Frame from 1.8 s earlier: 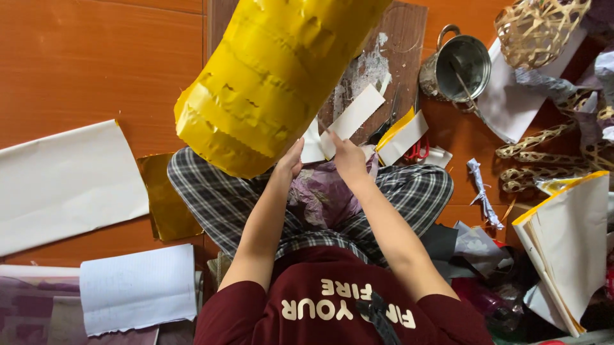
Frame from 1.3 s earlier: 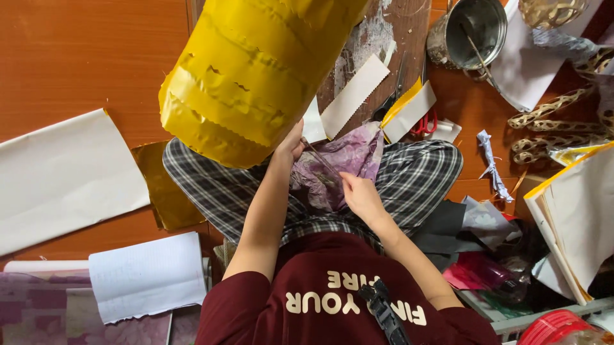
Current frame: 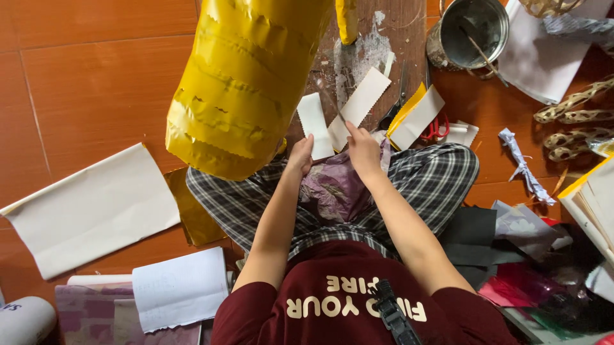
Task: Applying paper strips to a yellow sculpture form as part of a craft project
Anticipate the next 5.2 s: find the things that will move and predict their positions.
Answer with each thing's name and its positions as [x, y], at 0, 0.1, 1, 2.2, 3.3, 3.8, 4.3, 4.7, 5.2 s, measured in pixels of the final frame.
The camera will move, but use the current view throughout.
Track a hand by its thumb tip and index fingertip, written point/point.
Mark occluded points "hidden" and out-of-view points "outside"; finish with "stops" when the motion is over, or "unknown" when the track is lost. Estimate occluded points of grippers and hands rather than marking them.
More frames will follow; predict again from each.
thin glue stick: [337, 110] [342, 137] [316, 172] [473, 53] stops
yellow paper strip with white back: [315, 126] [316, 127] [310, 129] [310, 129] [357, 158] outside outside outside outside
left hand: [310, 133]/[313, 140] [316, 135]/[312, 143] [280, 153]/[271, 150] [278, 167]/[275, 167] [351, 161]/[354, 161] outside outside outside outside
right hand: [348, 140]/[343, 124] [340, 148]/[338, 131] [341, 189]/[331, 180] [397, 98]/[413, 81] [343, 155]/[345, 138] outside outside outside outside

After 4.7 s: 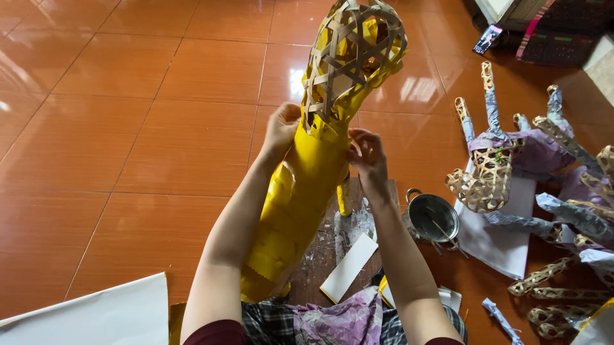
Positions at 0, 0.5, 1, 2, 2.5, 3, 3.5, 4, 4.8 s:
thin glue stick: [432, 218] [432, 218] [432, 218] [432, 218] [432, 218] [432, 218] [417, 221] [346, 256] [329, 301]
yellow paper strip with white back: hidden hidden hidden [403, 256] [395, 261] [372, 254] [319, 264] [314, 261] [314, 268]
left hand: [306, 114]/[307, 115] [297, 107]/[324, 104] [304, 110]/[323, 108] [344, 256]/[343, 252] [348, 274]/[349, 272] [368, 271]/[360, 245] [318, 275]/[313, 271] [309, 263]/[310, 264] [307, 267]/[311, 272]
right hand: [343, 151]/[353, 146] [353, 138]/[356, 145] [350, 161]/[352, 137] [358, 270]/[359, 266] [404, 256]/[412, 263] [385, 262]/[379, 260] [424, 235]/[422, 229] [360, 272]/[354, 264] [350, 315]/[346, 309]

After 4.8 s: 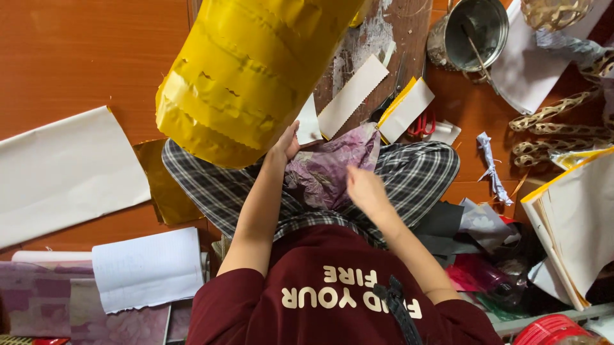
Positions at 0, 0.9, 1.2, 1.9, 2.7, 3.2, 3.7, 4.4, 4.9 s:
thin glue stick: [331, 167] [330, 107] [335, 105] [334, 106] [468, 84] [496, 74] stops
yellow paper strip with white back: [308, 121] [309, 118] [311, 114] [313, 113] [337, 124] [380, 131] [383, 134] outside outside
left hand: [299, 119]/[303, 122] [300, 121]/[296, 122] [302, 119]/[299, 120] [306, 123]/[302, 120] [323, 111]/[334, 112] [339, 125]/[339, 104] [355, 143]/[357, 137] outside outside
right hand: [350, 178]/[345, 170] [340, 133]/[331, 116] [344, 134]/[333, 116] [337, 135]/[332, 120] [453, 106]/[455, 100] [381, 131]/[382, 131] [386, 117]/[390, 109] outside outside

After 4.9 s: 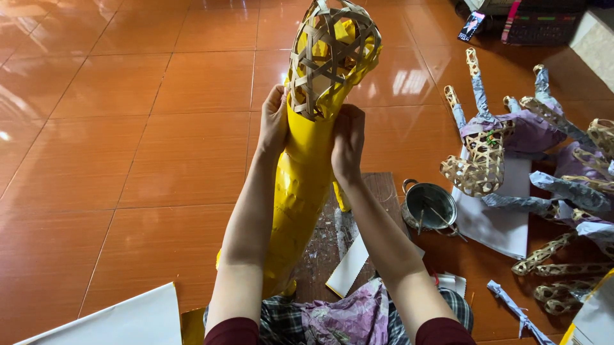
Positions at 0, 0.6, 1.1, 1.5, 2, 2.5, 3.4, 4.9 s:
yellow paper strip with white back: [310, 128] [311, 128] [309, 129] [309, 123] [307, 115] hidden hidden hidden
yellow paper strip with white back: hidden hidden hidden hidden hidden hidden [389, 255] [367, 245]
left hand: [285, 90]/[295, 92] [292, 90]/[300, 91] [298, 93]/[304, 92] [297, 106]/[297, 94] [275, 85]/[301, 74] [234, 116]/[243, 101] [327, 281]/[333, 281] [344, 276]/[335, 253]
right hand: [344, 113]/[337, 113] [347, 109]/[338, 118] [342, 107]/[330, 94] [344, 119]/[343, 101] [312, 128]/[332, 100] [371, 173]/[366, 159] [393, 256]/[412, 248] [382, 252]/[381, 246]

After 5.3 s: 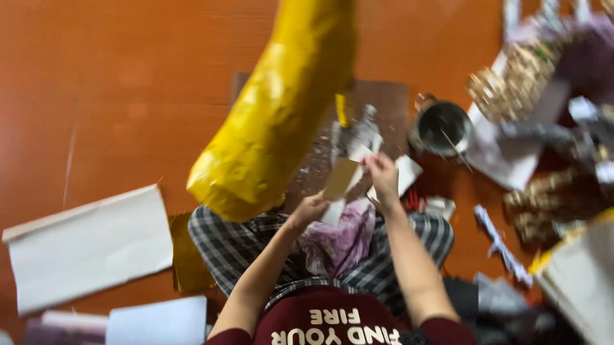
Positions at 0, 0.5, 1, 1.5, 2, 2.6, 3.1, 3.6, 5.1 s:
thin glue stick: hidden [442, 129] [391, 187] [314, 176] [311, 217] [324, 187] [321, 176] [322, 176] hidden
yellow paper strip with white back: [340, 179] [315, 179] [307, 183] [308, 186] [311, 182] [308, 181] [306, 179] [307, 177] [306, 1]
left hand: [330, 205]/[332, 202] [312, 197]/[312, 184] [305, 192]/[303, 189] [303, 192]/[304, 192] [301, 188]/[303, 190] [301, 191]/[302, 191] [302, 191]/[301, 191] [300, 198]/[297, 184] outside
right hand: [366, 160]/[368, 158] [431, 152]/[433, 145] [395, 196]/[390, 191] [334, 201]/[327, 187] [337, 242]/[331, 235] [347, 222]/[339, 206] [338, 205]/[330, 188] [338, 203]/[329, 189] [353, 14]/[352, 18]

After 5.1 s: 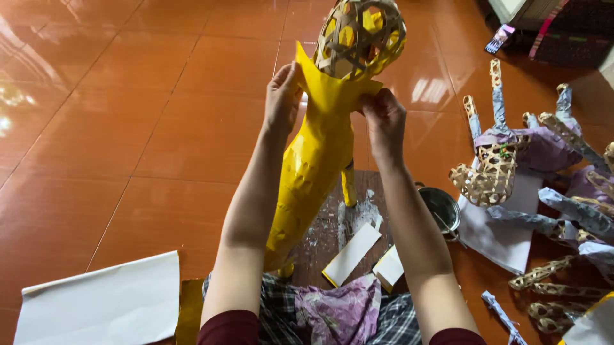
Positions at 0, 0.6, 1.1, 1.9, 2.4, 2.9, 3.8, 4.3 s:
yellow paper strip with white back: [333, 93] [331, 86] [331, 84] [336, 70] [339, 73] hidden hidden hidden
yellow paper strip with white back: hidden hidden hidden hidden hidden [395, 235] [384, 236] [345, 240]
left hand: [293, 66]/[303, 69] [311, 64]/[317, 61] [320, 64]/[324, 53] [302, 46]/[321, 38] [300, 45]/[339, 54] [252, 115]/[269, 97] [354, 253]/[355, 252] [343, 254]/[346, 244]
right hand: [363, 101]/[363, 103] [355, 94]/[355, 92] [350, 92]/[348, 79] [381, 82]/[381, 86] [374, 67]/[372, 74] [373, 173]/[372, 168] [394, 236]/[401, 216] [400, 206]/[398, 194]

